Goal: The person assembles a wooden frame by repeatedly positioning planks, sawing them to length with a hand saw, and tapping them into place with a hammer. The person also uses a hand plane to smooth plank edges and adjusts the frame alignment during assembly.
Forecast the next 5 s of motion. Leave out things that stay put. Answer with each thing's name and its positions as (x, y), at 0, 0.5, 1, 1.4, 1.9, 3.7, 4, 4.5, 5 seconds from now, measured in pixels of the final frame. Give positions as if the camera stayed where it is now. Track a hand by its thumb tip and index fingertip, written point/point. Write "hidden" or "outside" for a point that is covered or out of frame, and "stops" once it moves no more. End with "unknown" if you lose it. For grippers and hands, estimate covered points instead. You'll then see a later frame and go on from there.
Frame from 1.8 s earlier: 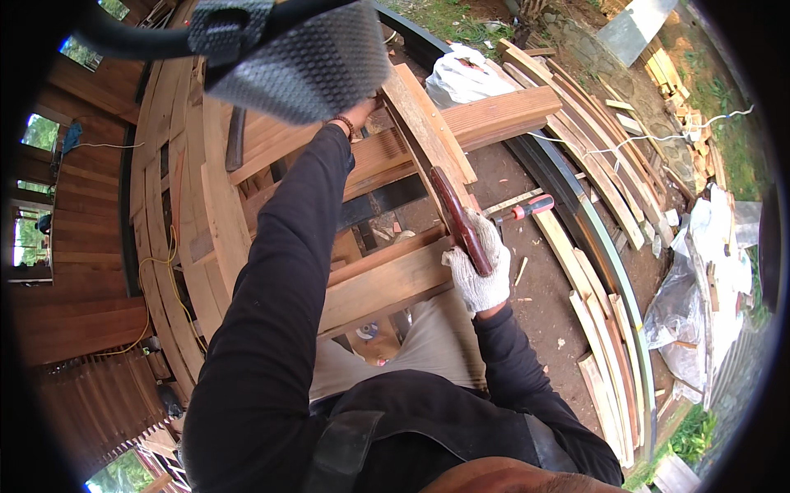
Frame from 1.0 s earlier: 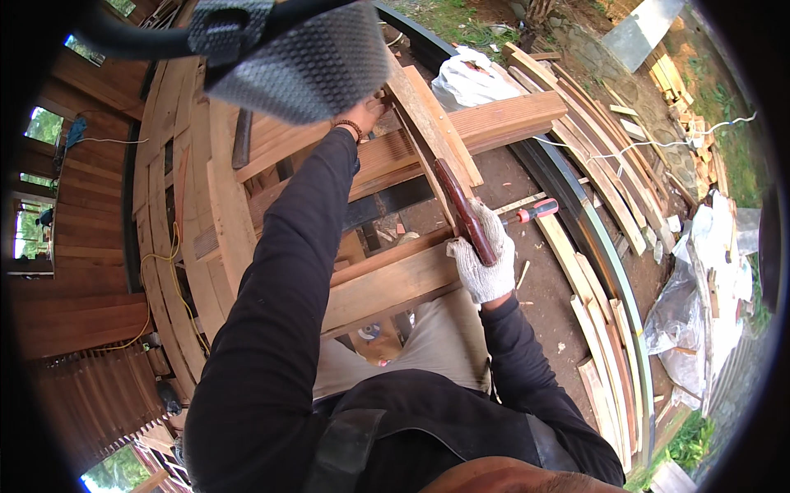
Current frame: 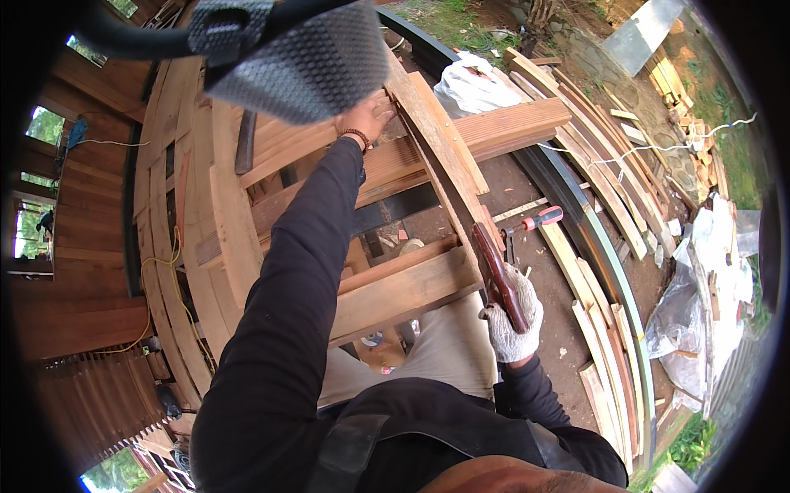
hand saw with red-brown handle: (476, 244) (466, 215) (462, 207) (508, 183) (431, 55) (419, 63) stops
left hand: (390, 113)/(375, 105) (390, 113)/(373, 106) (389, 121)/(374, 118) stops
right hand: (477, 298)/(500, 260) (472, 278)/(494, 243) (473, 275)/(494, 238) (500, 266)/(533, 232) (425, 96)/(446, 73) (426, 94)/(438, 78) stops

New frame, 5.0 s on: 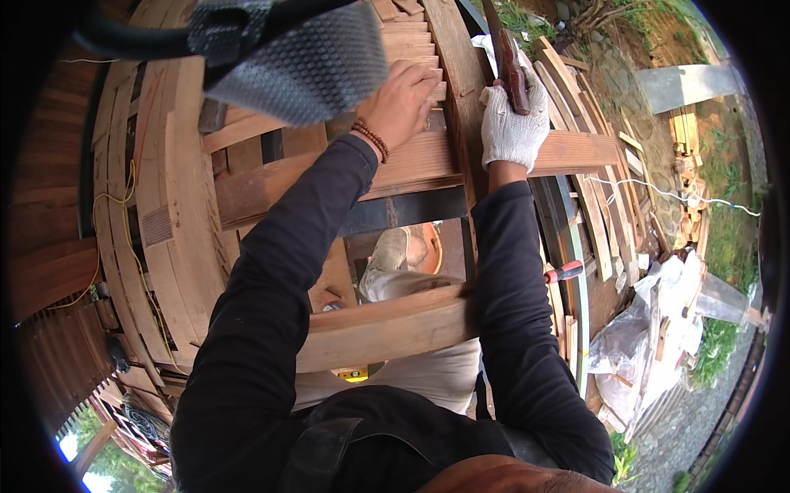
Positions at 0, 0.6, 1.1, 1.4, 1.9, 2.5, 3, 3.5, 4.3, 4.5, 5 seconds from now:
hand saw with red-brown handle: (501, 47) (506, 46) (513, 45) (515, 47) (513, 43) (521, 50) (514, 48) (513, 40) (510, 43) (507, 43) (521, 82)
left hand: (428, 102)/(438, 80) (402, 110)/(403, 85) (384, 111)/(383, 87) (383, 111)/(383, 89) (313, 121)/(296, 101) (334, 108)/(314, 86) (343, 60)/(313, 38) (336, 64)/(309, 43) (339, 62)/(317, 40) (340, 62)/(319, 39) (332, 62)/(316, 35)
right hand: (492, 84)/(517, 71) (496, 82)/(521, 69) (500, 81)/(524, 72) (505, 84)/(520, 78) (496, 79)/(523, 66) (502, 79)/(523, 71) (499, 84)/(519, 77) (492, 83)/(517, 75) (496, 85)/(522, 72) (495, 89)/(520, 76) (499, 112)/(530, 100)

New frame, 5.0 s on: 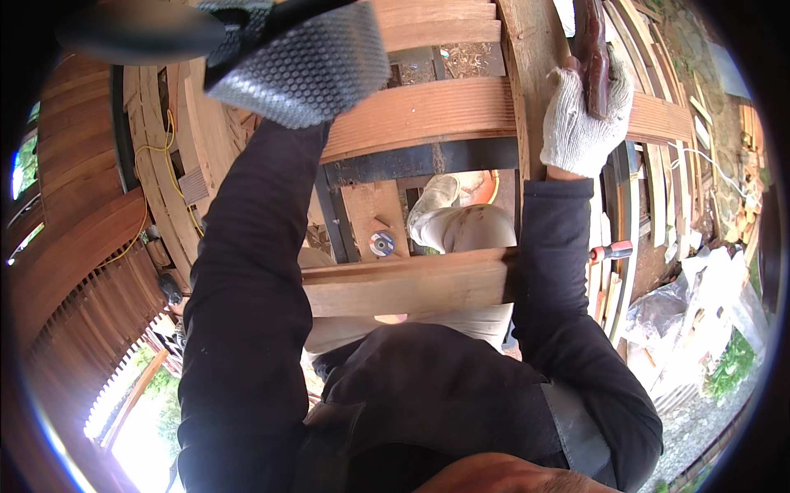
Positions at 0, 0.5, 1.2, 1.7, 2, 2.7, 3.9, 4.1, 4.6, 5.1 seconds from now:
hand saw with red-brown handle: (590, 31) outside (511, 37) outside outside outside stops
thin wooden slat: outside outside outside outside outside outside (364, 138) (358, 137) (351, 173) (346, 173)
left hand: outside (365, 14)/outside (368, 252)/(346, 235) (367, 253)/(346, 236) (367, 256)/(348, 240) (365, 261)/(349, 243) (361, 245)/(344, 225) (363, 245)/(344, 226) (308, 154)/(327, 134) (290, 154)/(303, 136)
right hand: (562, 59)/(601, 52) (550, 55)/(591, 37) (496, 95)/(518, 46) (355, 64)/(322, 26) (322, 52)/(302, 3) outside (534, 102)/(533, 103) (540, 109)/(540, 111) (531, 108)/(529, 113) (525, 110)/(523, 114)

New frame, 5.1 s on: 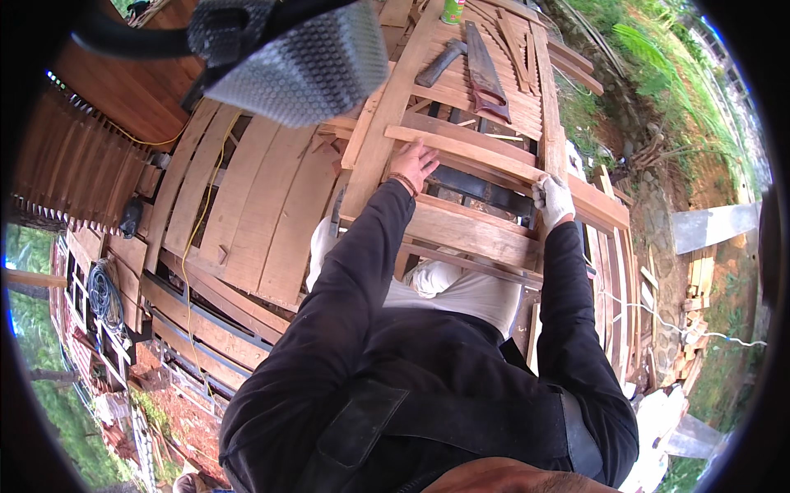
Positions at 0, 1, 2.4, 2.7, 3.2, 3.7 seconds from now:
left hand: (420, 138)/(423, 140) (423, 142)/(425, 147) (417, 140)/(429, 154) stops
right hand: (542, 175)/(541, 177) (538, 202)/(550, 191) stops

